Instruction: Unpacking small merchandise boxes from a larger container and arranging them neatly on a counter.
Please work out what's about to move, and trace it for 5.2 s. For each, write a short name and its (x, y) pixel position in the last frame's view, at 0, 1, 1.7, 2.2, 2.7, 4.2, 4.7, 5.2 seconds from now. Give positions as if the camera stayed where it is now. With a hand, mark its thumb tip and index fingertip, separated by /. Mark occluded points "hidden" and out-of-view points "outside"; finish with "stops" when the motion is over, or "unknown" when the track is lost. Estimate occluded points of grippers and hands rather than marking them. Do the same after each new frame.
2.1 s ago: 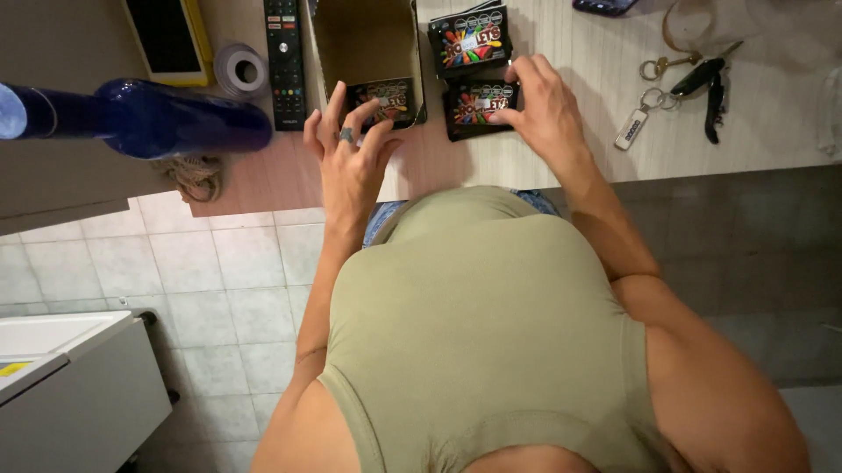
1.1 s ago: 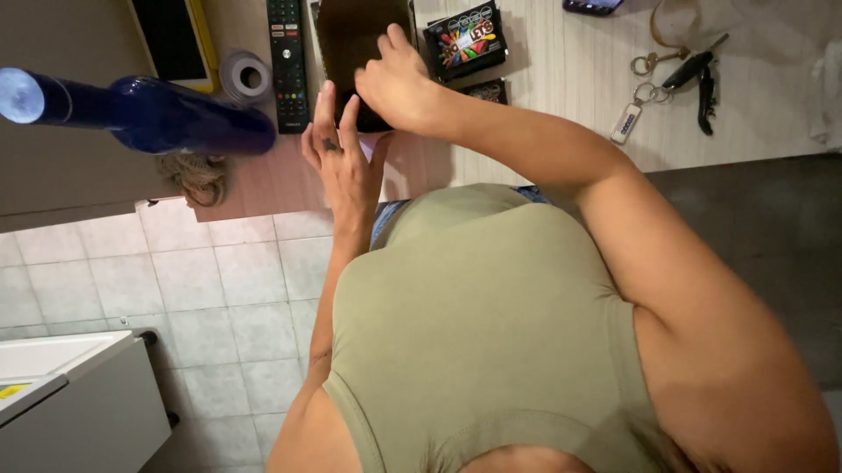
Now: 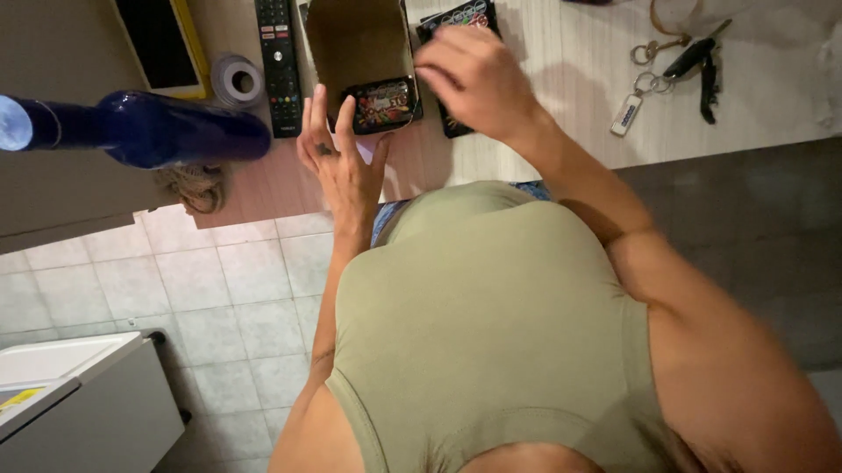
black candy packet: (455, 120) (471, 119) (362, 97) hidden hidden (381, 105) (381, 105) hidden
black candy packet: hidden hidden (482, 93) (482, 93) (482, 93) (477, 115) (369, 68) (367, 106)
left hand: (388, 131)/(352, 100) (394, 134)/(389, 116) (389, 128)/(372, 134) (377, 120)/(373, 131) (365, 117)/(361, 129) (387, 131)/(370, 134) (368, 129)/(354, 127) (362, 124)/(354, 123)
right hand: (417, 79)/(416, 76) (492, 103)/(500, 95) (384, 71)/(369, 67) (369, 95)/(366, 86) (379, 103)/(375, 100) (481, 116)/(488, 94) (364, 46)/(348, 36) (374, 90)/(369, 86)

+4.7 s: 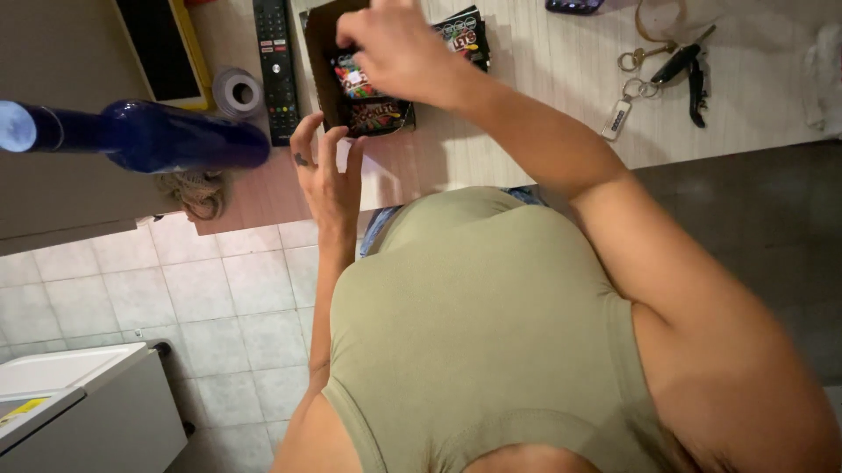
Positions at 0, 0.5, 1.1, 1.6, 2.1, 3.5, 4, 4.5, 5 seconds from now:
black candy packet: (360, 76) (363, 115) (379, 115) stops
black candy packet: (458, 37) (458, 37) (447, 49) (447, 51) (356, 21) (371, 65) (369, 67) (369, 67) hidden
left hand: (361, 135)/(348, 133) (356, 130)/(347, 129) (358, 133)/(349, 133) (355, 136)/(347, 135) (350, 107)/(360, 83) (367, 115)/(377, 100) (363, 103)/(368, 103) (320, 111)/(338, 90) (336, 120)/(346, 95)
right hand: (357, 57)/(342, 47) (370, 100)/(365, 96) (457, 43)/(457, 13) (465, 46)/(475, 22) (394, 4)/(407, 7) (451, 44)/(451, 6) (459, 49)/(473, 28) unknown

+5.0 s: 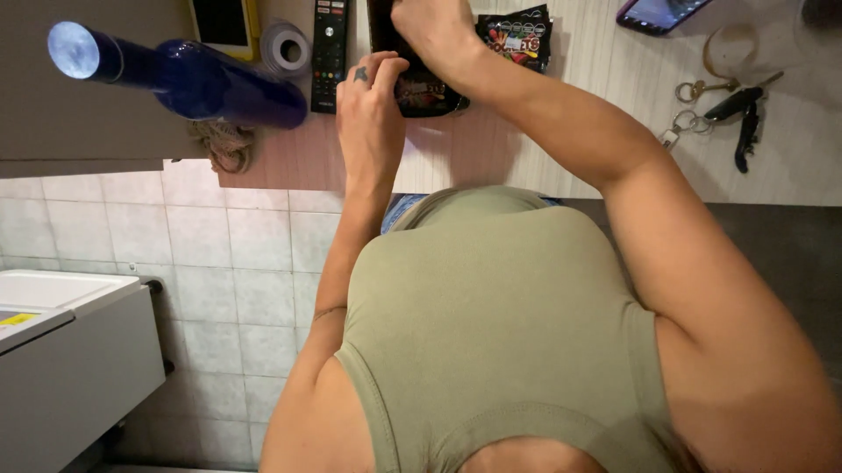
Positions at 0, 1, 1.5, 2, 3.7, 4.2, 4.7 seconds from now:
open cardboard box: (416, 50) (418, 49) (433, 61) stops
black candy packet: (512, 41) (509, 47) (479, 43) (440, 38) (443, 51) (443, 51) hidden
black candy packet: hidden hidden (518, 58) hidden hidden (517, 49) (441, 40)
left hand: (386, 91)/(401, 66) (367, 98)/(393, 47) (381, 104)/(402, 59) (381, 104)/(391, 49) (386, 105)/(399, 63) stops
right hand: (415, 22)/(402, 17) (507, 48)/(522, 11) unknown

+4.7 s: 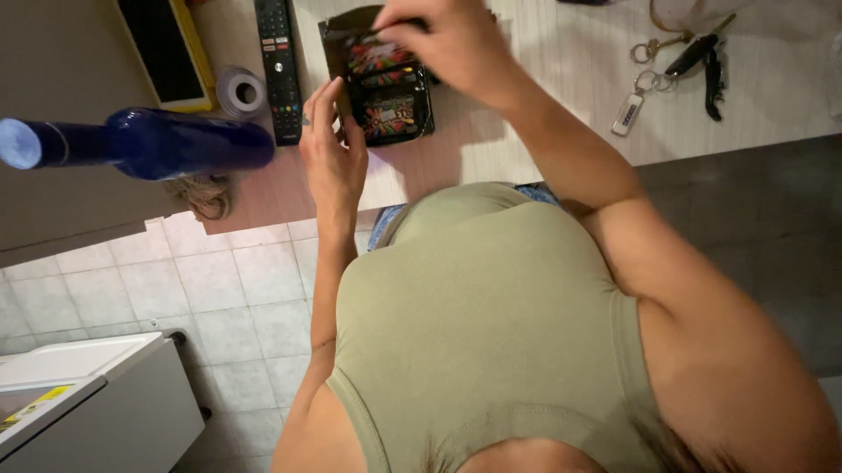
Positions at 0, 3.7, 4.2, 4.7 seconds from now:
left hand: (342, 122)/(341, 82) (386, 91)/(398, 91) (385, 84)/(394, 64) (350, 99)/(366, 94)
right hand: (379, 25)/(379, 11) (449, 54)/(457, 5) (459, 47)/(479, 5) unknown

